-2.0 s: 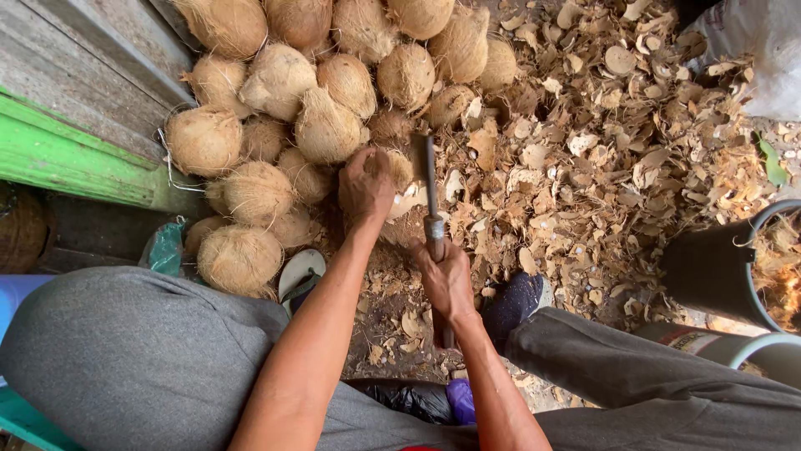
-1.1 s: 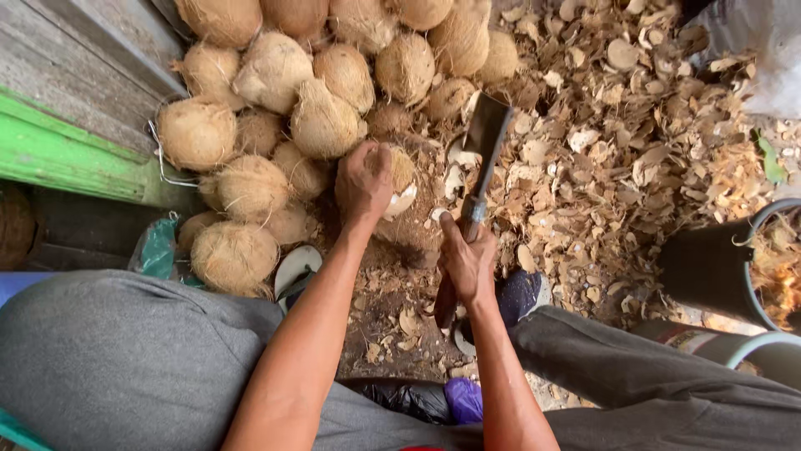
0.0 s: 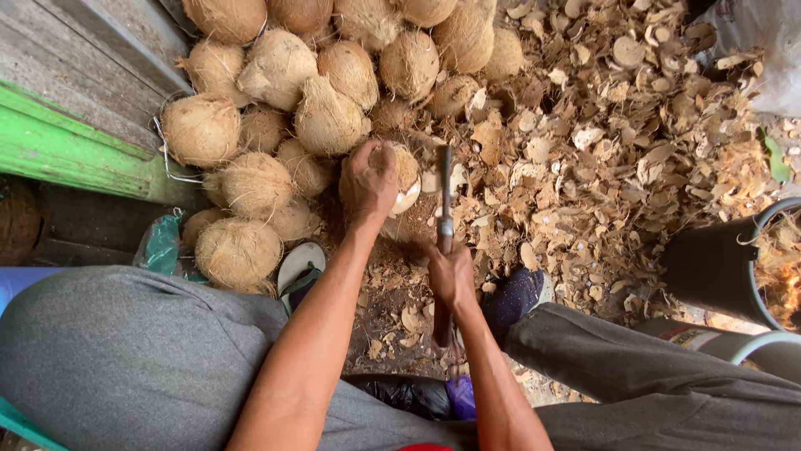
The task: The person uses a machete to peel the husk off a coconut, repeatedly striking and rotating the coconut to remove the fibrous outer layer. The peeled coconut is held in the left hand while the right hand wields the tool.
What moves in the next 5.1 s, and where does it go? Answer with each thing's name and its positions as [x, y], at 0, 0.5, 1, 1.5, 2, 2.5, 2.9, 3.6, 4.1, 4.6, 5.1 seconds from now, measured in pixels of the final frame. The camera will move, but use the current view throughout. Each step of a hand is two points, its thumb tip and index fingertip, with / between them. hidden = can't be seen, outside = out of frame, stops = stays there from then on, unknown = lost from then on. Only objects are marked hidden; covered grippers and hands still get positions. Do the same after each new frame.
machete with wooden handle: [446, 222] [431, 215] [425, 232] [476, 204] [476, 222] [442, 230] [435, 220] [429, 222] [436, 216] [441, 217] [457, 206]
left hand: [390, 139]/[380, 140] [391, 142]/[377, 141] [393, 148]/[379, 146] [393, 141]/[393, 151] [394, 138]/[392, 155] [386, 139]/[388, 165] [387, 138]/[391, 152] [388, 142]/[391, 155] [400, 160]/[376, 143] [379, 147]/[381, 155] [386, 149]/[384, 159]
right hand: [425, 229]/[433, 253] [416, 234]/[427, 255] [412, 251]/[419, 262] [439, 228]/[446, 256] [434, 235]/[440, 257] [421, 240]/[430, 256] [426, 238]/[433, 256] [422, 241]/[430, 260] [425, 238]/[433, 254] [423, 233]/[428, 252] [430, 231]/[437, 250]

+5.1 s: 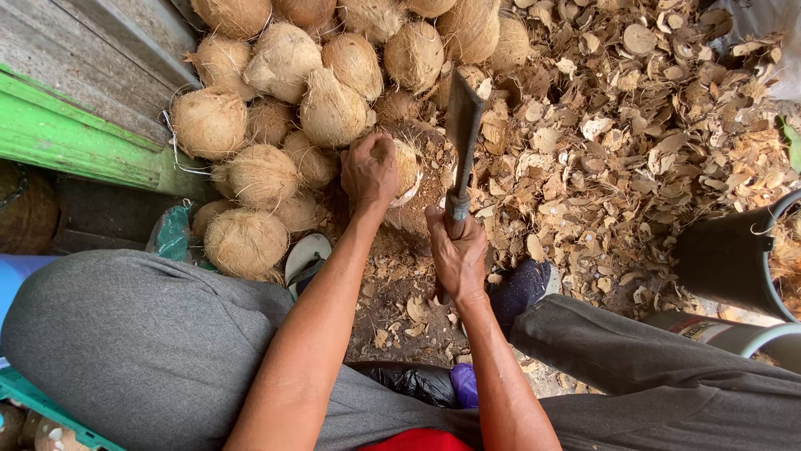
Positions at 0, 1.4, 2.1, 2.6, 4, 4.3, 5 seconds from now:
machete with wooden handle: [458, 194] [461, 193] [455, 203] [439, 210] [436, 216] [472, 195] [446, 207]
left hand: [387, 137]/[386, 148] [383, 142]/[380, 143] [397, 159]/[367, 138] [396, 128]/[388, 139] [393, 135]/[392, 147] [403, 142]/[396, 147] [388, 145]/[388, 148]
right hand: [431, 219]/[438, 238] [435, 218]/[441, 242] [433, 221]/[442, 242] [424, 222]/[442, 248] [419, 230]/[433, 253] [437, 221]/[443, 246] [426, 226]/[434, 246]

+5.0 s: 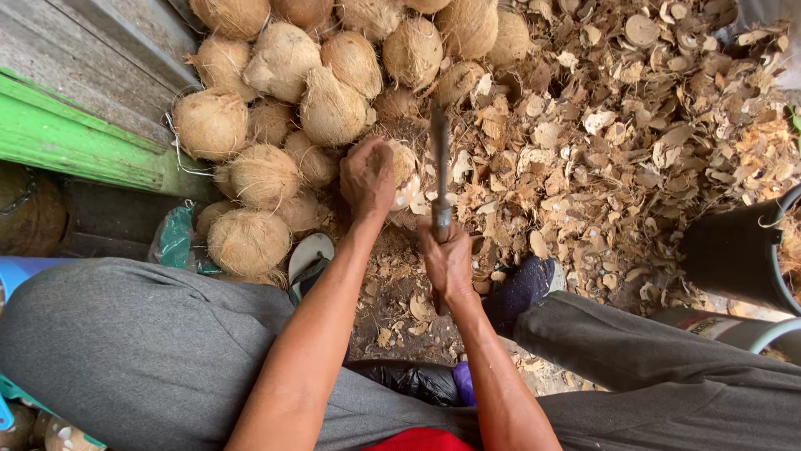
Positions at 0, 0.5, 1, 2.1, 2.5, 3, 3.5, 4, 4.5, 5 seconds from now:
machete with wooden handle: [442, 205] [431, 211] [452, 201] [459, 197] [435, 209] [442, 196] [431, 207] [433, 200] [437, 204] [429, 218]
right hand: [422, 225]/[431, 245] [411, 228]/[425, 253] [420, 221]/[427, 243] [436, 216]/[444, 237] [419, 228]/[431, 248] [422, 220]/[430, 240] [420, 225]/[432, 246] [416, 230]/[427, 247] [418, 223]/[427, 242] [415, 236]/[426, 258]

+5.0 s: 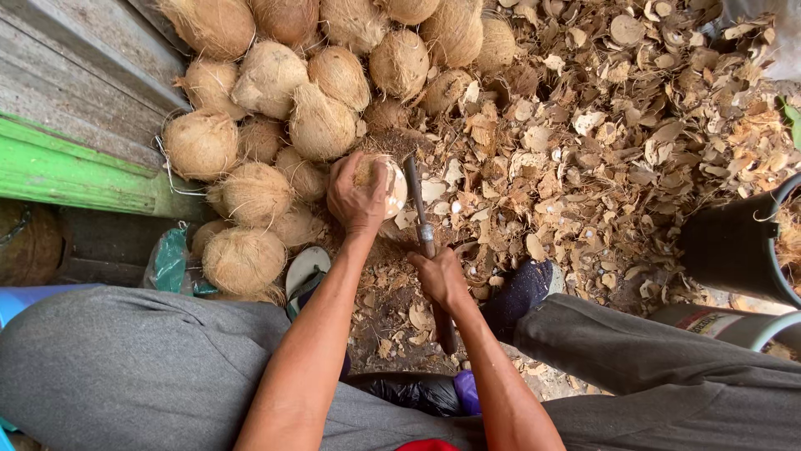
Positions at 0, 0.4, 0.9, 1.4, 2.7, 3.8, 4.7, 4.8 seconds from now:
machete with wooden handle: [425, 231] [443, 216] [424, 232] [452, 217] [428, 227] [508, 203] [459, 202] [431, 214]
left hand: [380, 164]/[366, 157] [375, 159]/[361, 157] [394, 170]/[359, 158] [379, 155]/[361, 165] [377, 150]/[355, 164] [391, 151]/[378, 148] [363, 146]/[361, 159] [363, 146]/[361, 159]
right hand: [412, 249]/[424, 271] [421, 239]/[430, 258] [406, 252]/[414, 260] [433, 232]/[441, 252] [413, 249]/[420, 264] [483, 222]/[485, 239] [432, 223]/[442, 245] [418, 225]/[433, 247]

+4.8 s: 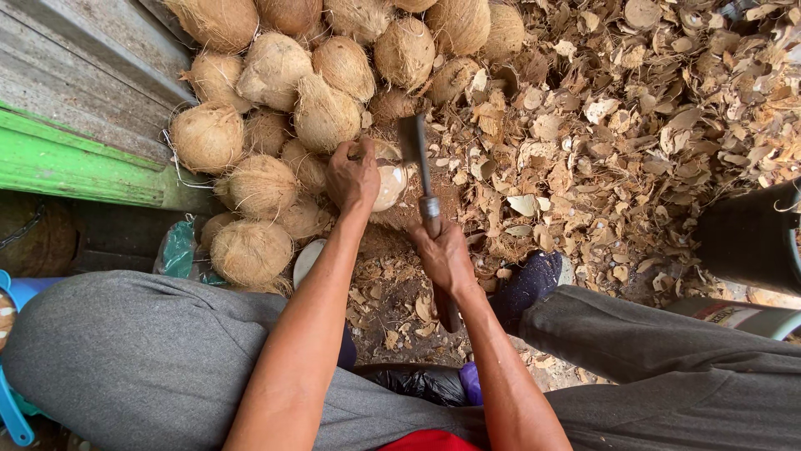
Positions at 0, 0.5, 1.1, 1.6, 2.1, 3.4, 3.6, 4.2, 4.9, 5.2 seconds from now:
machete with wooden handle: [429, 205] [425, 207] [443, 190] [435, 199] [437, 208] [433, 202] [423, 215] [419, 213] [422, 217] [439, 204]
left hand: [362, 138]/[361, 152] [360, 138]/[359, 155] [362, 145]/[358, 156] [363, 149]/[359, 157] [362, 150]/[359, 158] [361, 144]/[357, 151] [362, 145]/[355, 149] [371, 144]/[357, 145] [373, 152]/[356, 150] [374, 154]/[351, 153]
right hand: [417, 216]/[432, 239] [410, 218]/[424, 242] [421, 212]/[431, 235] [412, 222]/[422, 245] [414, 220]/[422, 242] [412, 219]/[421, 244] [403, 222]/[416, 247] [406, 226]/[420, 248] [409, 236]/[424, 254] [416, 223]/[427, 242]

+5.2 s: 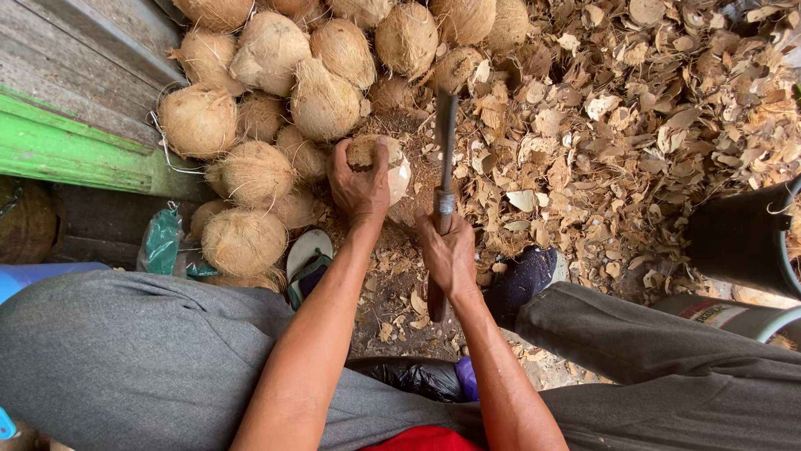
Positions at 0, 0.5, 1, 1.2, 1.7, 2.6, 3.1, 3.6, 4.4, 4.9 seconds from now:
machete with wooden handle: [446, 200] [434, 218] [457, 208] [488, 195] [428, 219] [466, 202] [438, 215] [438, 213] [503, 205] [452, 212]
left hand: [380, 146]/[355, 144] [379, 148]/[358, 139] [388, 153]/[370, 138] [390, 148]/[372, 134] [410, 160]/[369, 133] [390, 145]/[358, 149] [388, 144]/[355, 152] [388, 138]/[351, 144] [376, 133]/[342, 135] [387, 127]/[374, 130]
right hand: [420, 220]/[431, 240] [417, 237]/[436, 256] [429, 238]/[440, 247] [444, 217]/[451, 237] [411, 231]/[418, 249] [440, 216]/[448, 240] [420, 229]/[432, 251] [422, 232]/[432, 252] [479, 222]/[482, 235] [439, 227]/[446, 240]

